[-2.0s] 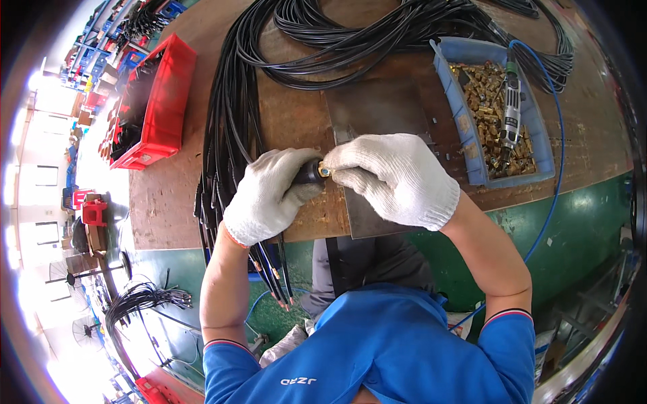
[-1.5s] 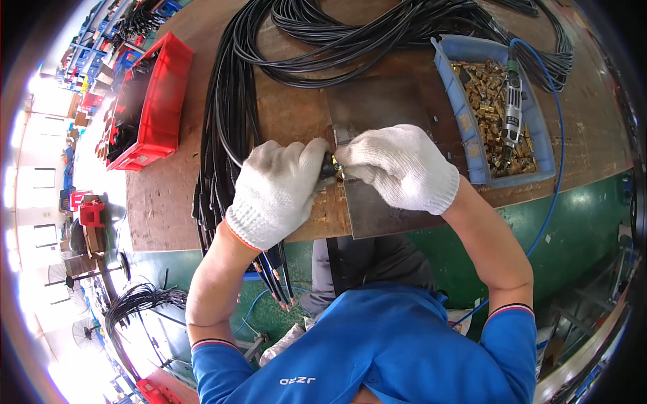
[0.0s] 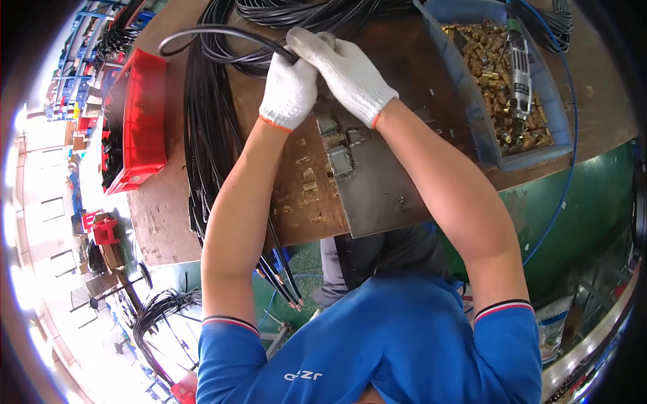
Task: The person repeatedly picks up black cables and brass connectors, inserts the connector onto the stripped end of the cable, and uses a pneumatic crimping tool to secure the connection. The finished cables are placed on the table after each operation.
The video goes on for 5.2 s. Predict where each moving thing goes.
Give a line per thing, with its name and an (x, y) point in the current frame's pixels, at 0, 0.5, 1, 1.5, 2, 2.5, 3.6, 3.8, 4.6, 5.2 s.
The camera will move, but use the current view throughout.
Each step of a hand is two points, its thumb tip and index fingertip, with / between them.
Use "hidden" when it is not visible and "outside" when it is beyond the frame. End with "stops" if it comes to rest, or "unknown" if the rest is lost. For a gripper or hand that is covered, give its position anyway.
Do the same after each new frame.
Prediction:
black cable with sleeve and brass end: (283, 53) (293, 60) (281, 128) (292, 179) outside hidden hidden hidden hidden hidden
black cable with sleeve and stripped end: hidden hidden hidden (238, 212) (238, 212) (238, 212) (303, 233) (313, 220) (323, 193) (316, 192)
left hand: (314, 45)/(327, 47) (322, 62)/(331, 58) (227, 107)/(279, 106) (251, 133)/(303, 120) (236, 175)/(297, 151) (209, 224)/(210, 217) (278, 236)/(272, 220) (299, 227)/(299, 209) (325, 197)/(330, 175) (324, 195)/(336, 165)
right hand: (295, 42)/(290, 60) (308, 51)/(300, 61) (339, 123)/(338, 87) (297, 203)/(287, 168) outside (295, 276)/(300, 266) (352, 221)/(362, 211) (338, 213)/(348, 200) (495, 54)/(489, 51) (476, 40)/(467, 26)

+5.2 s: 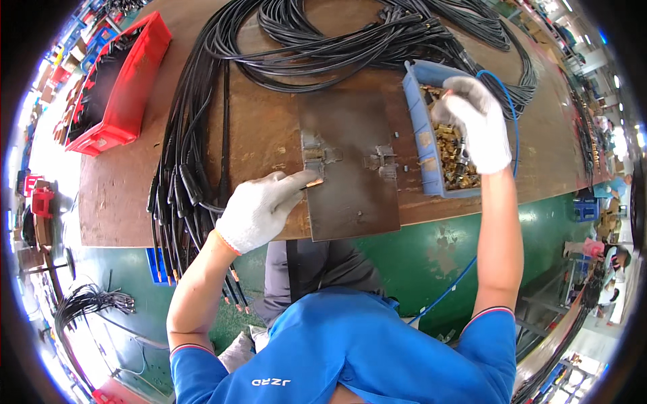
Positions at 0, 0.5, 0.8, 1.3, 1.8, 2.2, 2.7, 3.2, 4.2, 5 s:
black cable with sleeve and stripped end: (301, 187) (295, 177) (296, 176) (299, 182) (214, 200) (215, 189) (216, 186) stops
brass connector: (446, 95) (338, 165) (332, 168) (331, 172) (316, 166) (314, 153) (316, 155) stops
pneumatic tool with blue hose: (468, 130) (471, 130) (471, 130) (471, 130) (471, 130) (471, 130) (471, 130) (471, 130) (445, 104) (318, 100)
left hand: (296, 197)/(313, 174) (292, 187)/(310, 161) (296, 189)/(313, 161) (296, 194)/(310, 170) (300, 177)/(301, 166) (298, 161)/(300, 151) (296, 165)/(305, 151) (298, 158)/(303, 148) stops
right hand: (447, 101)/(444, 90) (353, 160)/(338, 154) (347, 160)/(331, 158) (338, 165)/(328, 162) (326, 162)/(324, 157) (321, 150)/(322, 141) (323, 151)/(323, 142) (342, 145)/(343, 140) (472, 63)/(454, 43) (305, 136)/(295, 99)

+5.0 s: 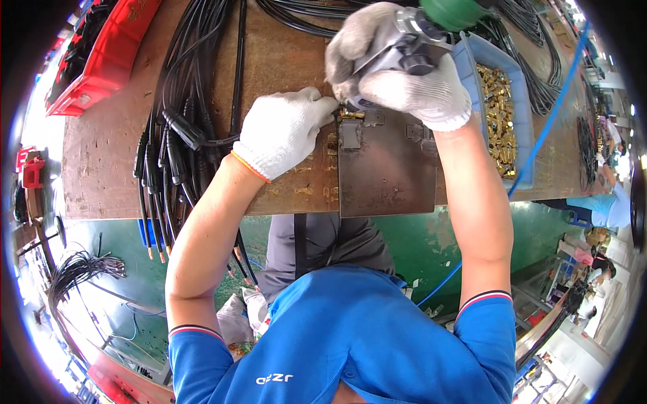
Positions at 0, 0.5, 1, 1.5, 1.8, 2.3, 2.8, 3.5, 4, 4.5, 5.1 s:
black cable with sleeve and stripped end: (222, 142) (221, 143) (219, 140) (210, 154) (310, 136) (314, 119) (326, 125) (340, 142) (340, 174) (344, 187) (355, 190)
brass connector: (352, 114) (350, 117) (349, 112) (349, 120) (345, 132) (343, 115) (382, 125) (446, 145) (411, 185) (398, 200) (389, 198)
pneumatic tool with blue hose: (399, 48) (395, 64) (394, 56) (539, 93) (500, 108) (514, 121) stops
left hand: (323, 117)/(331, 107) (316, 117)/(327, 111) (320, 113)/(328, 105) (331, 127)/(336, 112) (327, 139)/(334, 124) (322, 125)/(327, 111) (320, 144)/(328, 127) (283, 162)/(290, 124) (307, 191)/(316, 147) (329, 198)/(339, 157) (350, 212)/(352, 168)
right hand: (366, 91)/(359, 41) (339, 76)/(363, 46) (331, 58)/(343, 37) (544, 59)/(541, 64) (495, 84)/(504, 87) (341, 130)/(342, 108) (354, 130)/(344, 117) (444, 153)/(437, 131) (406, 199)/(410, 173) (397, 213)/(402, 190) (397, 203)/(399, 192)

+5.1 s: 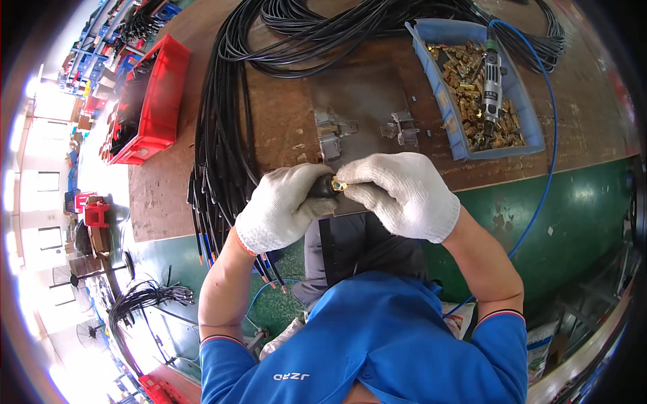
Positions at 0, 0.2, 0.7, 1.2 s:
black cable with sleeve and stripped end: (321, 186) (328, 181) (342, 157) (286, 91)
brass connector: (340, 185) (344, 179) (359, 155) hidden
left hand: (334, 208)/(327, 172) (334, 201)/(329, 168) (327, 178)/(339, 112) (244, 54)/(291, 42)
right hand: (351, 188)/(347, 178) (353, 186)/(350, 175) (339, 171)/(344, 149) (323, 82)/(313, 88)

